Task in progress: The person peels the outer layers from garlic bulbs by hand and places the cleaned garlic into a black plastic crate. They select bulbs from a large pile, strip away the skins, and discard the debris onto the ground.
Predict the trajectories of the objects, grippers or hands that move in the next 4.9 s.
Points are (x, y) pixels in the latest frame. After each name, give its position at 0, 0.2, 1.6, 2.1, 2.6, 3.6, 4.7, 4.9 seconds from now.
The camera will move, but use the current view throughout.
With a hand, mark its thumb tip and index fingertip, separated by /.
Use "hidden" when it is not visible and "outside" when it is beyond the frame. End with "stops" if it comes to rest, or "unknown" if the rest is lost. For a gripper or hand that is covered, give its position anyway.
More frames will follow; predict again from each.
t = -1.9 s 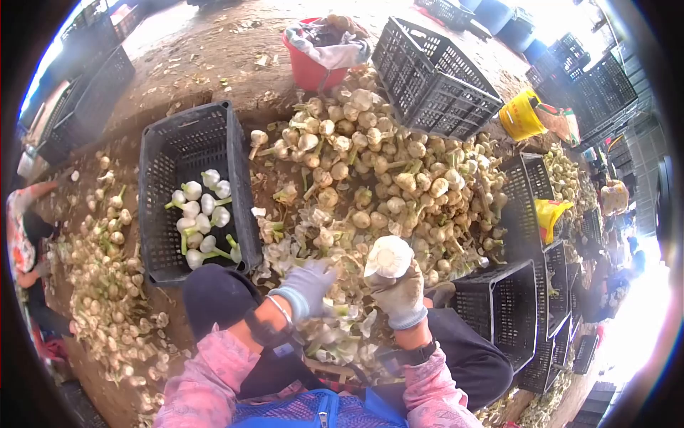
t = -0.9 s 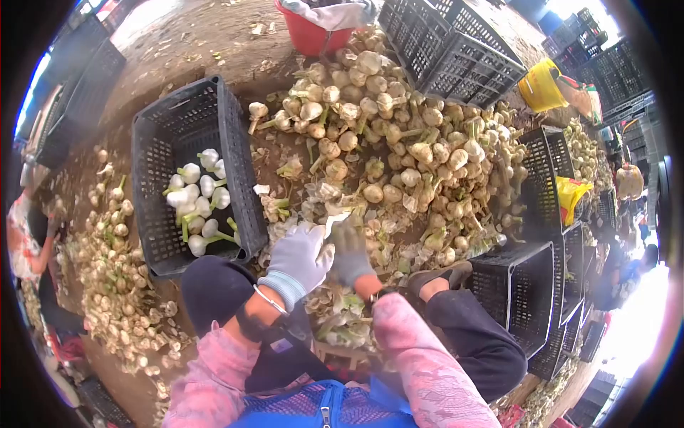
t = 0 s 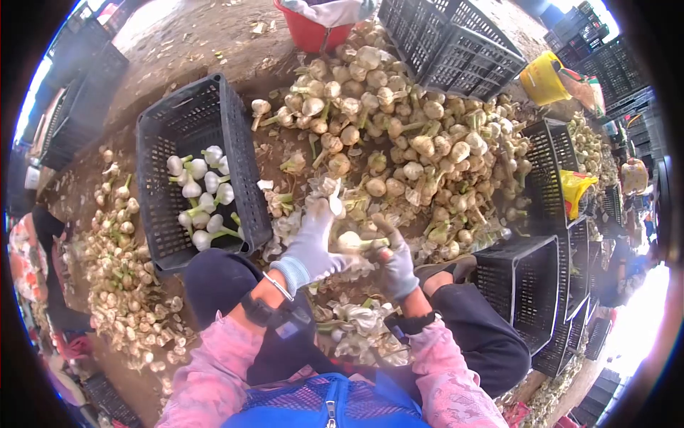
garlic bulb with stem: (351, 244) (354, 245) (354, 276) (374, 241) (361, 236) hidden hidden hidden
left hand: (349, 250)/(336, 205) (365, 271)/(357, 220) (348, 250)/(365, 241) (369, 297)/(376, 291) (361, 260)/(346, 247) (313, 210)/(314, 209) (340, 237)/(335, 215) (366, 264)/(364, 230)
right hand: (376, 245)/(375, 223) (401, 235)/(387, 213) (377, 282)/(369, 253) (402, 227)/(389, 221) (393, 233)/(380, 226) (372, 235)/(374, 212) (370, 255)/(373, 239) (380, 249)/(382, 228)

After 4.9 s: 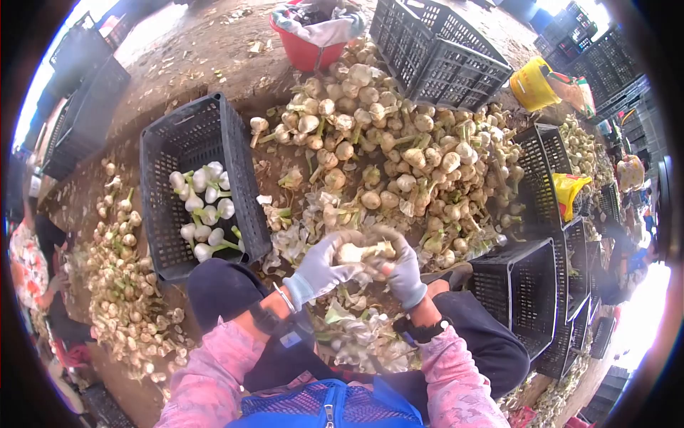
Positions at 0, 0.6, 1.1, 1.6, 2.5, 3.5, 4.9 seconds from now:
garlic bulb with stem: (352, 254) (346, 255) (345, 299) (373, 244) (369, 247) hidden hidden
left hand: (359, 270)/(357, 238) (360, 275)/(354, 231) (342, 290)/(362, 285) (339, 271)/(336, 261) (341, 264)/(347, 253) (344, 289)/(334, 281) (337, 268)/(355, 262)
right hand: (372, 255)/(374, 236) (366, 262)/(360, 247) (355, 257)/(341, 238) (396, 253)/(388, 242) (392, 248)/(383, 237) (347, 211)/(344, 197) (355, 268)/(340, 243)

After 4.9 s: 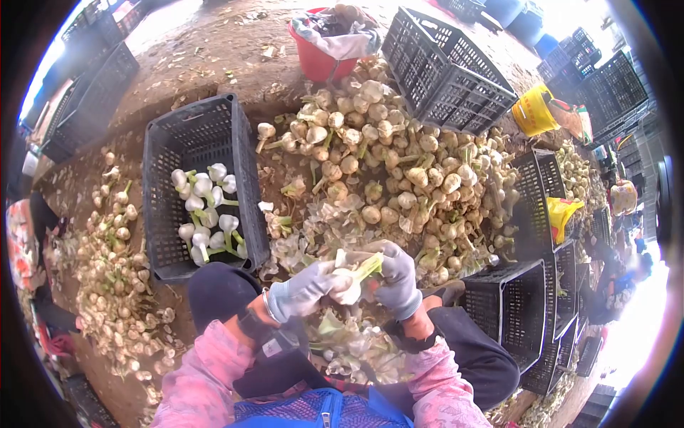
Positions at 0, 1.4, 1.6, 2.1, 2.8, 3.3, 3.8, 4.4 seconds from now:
garlic bulb with stem: (345, 286) (369, 266) (382, 263) (205, 221) hidden hidden hidden hidden
garlic bulb with stem: (371, 214) (371, 214) (371, 214) (371, 214) (363, 220) (347, 255) (343, 276) (345, 281)
left hand: (350, 280)/(365, 274) (347, 281)/(350, 271) (332, 285)/(335, 274) (335, 287)/(334, 273) (347, 248)/(327, 222) (360, 272)/(348, 224) (341, 281)/(357, 248) (335, 258)/(343, 247)
right hand: (364, 280)/(353, 256) (384, 272)/(381, 258) (423, 254)/(405, 244) (343, 216)/(343, 194) (366, 232)/(374, 214) (365, 247)/(358, 236) (363, 271)/(358, 248) (368, 270)/(360, 265)

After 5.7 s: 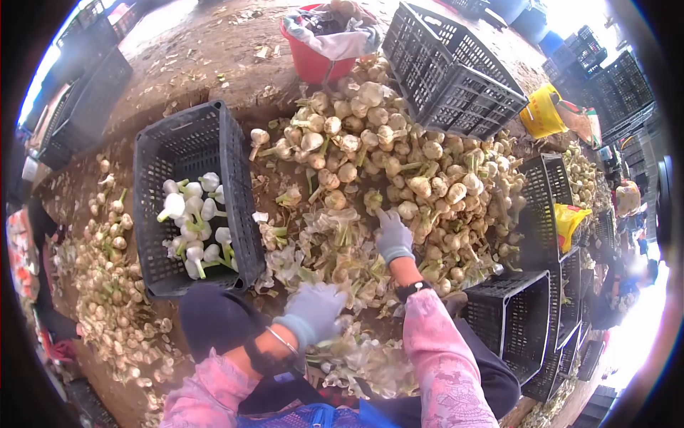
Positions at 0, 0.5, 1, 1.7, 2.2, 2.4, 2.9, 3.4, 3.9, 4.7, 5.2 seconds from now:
garlic bulb with stem: hidden (381, 213) (341, 287) (334, 302) (349, 331) (334, 304) (379, 290) (384, 281) (316, 282) hidden hidden
garlic bulb with stem: hidden hidden hidden hidden hidden hidden hidden hidden hidden (362, 287) (350, 296)
left hand: (347, 319)/(340, 299) (357, 298)/(346, 261) (349, 300)/(339, 266) (351, 312)/(328, 279) (342, 334)/(361, 311) (335, 309)/(344, 283) (345, 326)/(343, 319) (359, 314)/(345, 289) (317, 270)/(320, 249) (371, 307)/(364, 259) (362, 317)/(353, 262)
right hand: (381, 231)/(380, 210) (392, 238)/(381, 233) (391, 277)/(346, 266) (362, 296)/(349, 287) (361, 283)/(360, 254) (369, 315)/(368, 283) (414, 286)/(399, 272) (418, 273)/(392, 269) (403, 302)/(364, 262) (403, 284)/(385, 270) (371, 302)/(363, 287)

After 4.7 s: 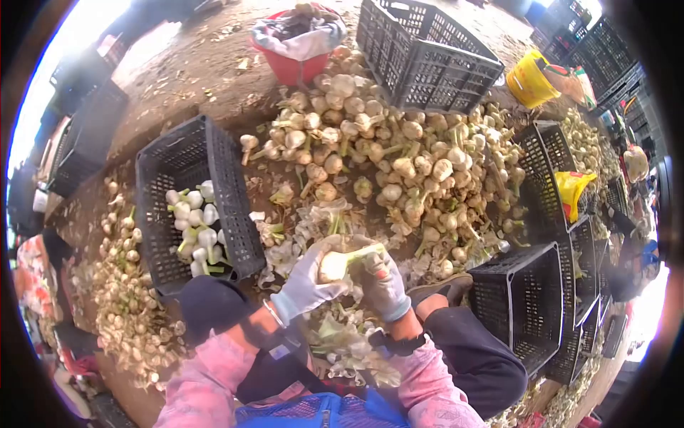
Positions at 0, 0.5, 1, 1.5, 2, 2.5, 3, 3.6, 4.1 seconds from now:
garlic bulb with stem: (335, 265) (318, 272) (311, 275) (323, 312) (327, 292) (348, 297) (335, 300) (362, 281) (197, 199)
left hand: (346, 285)/(336, 239) (329, 292)/(320, 240) (325, 290)/(309, 237) (316, 311)/(335, 310) (331, 311)/(340, 293) (323, 284)/(310, 277) (318, 293)/(315, 289) (312, 314)/(313, 309) (321, 322)/(315, 315)
right hand: (372, 260)/(357, 248) (338, 277)/(332, 264) (331, 283)/(325, 264) (330, 284)/(321, 267) (349, 297)/(356, 258) (369, 320)/(368, 289) (338, 320)/(342, 300) (408, 297)/(401, 272) (392, 255)/(399, 224)

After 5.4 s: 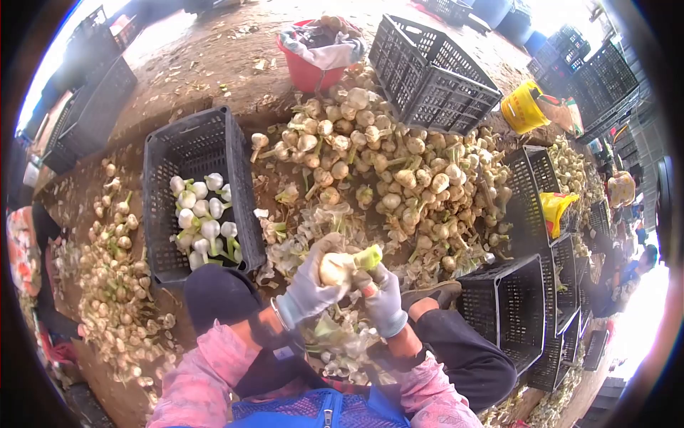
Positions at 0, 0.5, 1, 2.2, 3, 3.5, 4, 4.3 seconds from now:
garlic bulb with stem: (338, 269) (335, 269) (352, 334) (367, 279) (382, 274) (374, 285) (244, 198) hidden
left hand: (347, 286)/(338, 241) (347, 285)/(338, 241) (340, 337)/(353, 334) (352, 296)/(351, 287) (344, 269)/(341, 267) (354, 279)/(354, 273) (344, 301)/(334, 294) (363, 282)/(355, 279)
right hand: (356, 274)/(351, 260) (355, 268)/(349, 259) (348, 273)/(341, 250) (377, 290)/(382, 273) (411, 269)/(392, 256) (402, 268)/(384, 261) (373, 238)/(354, 201) (460, 240)/(471, 232)

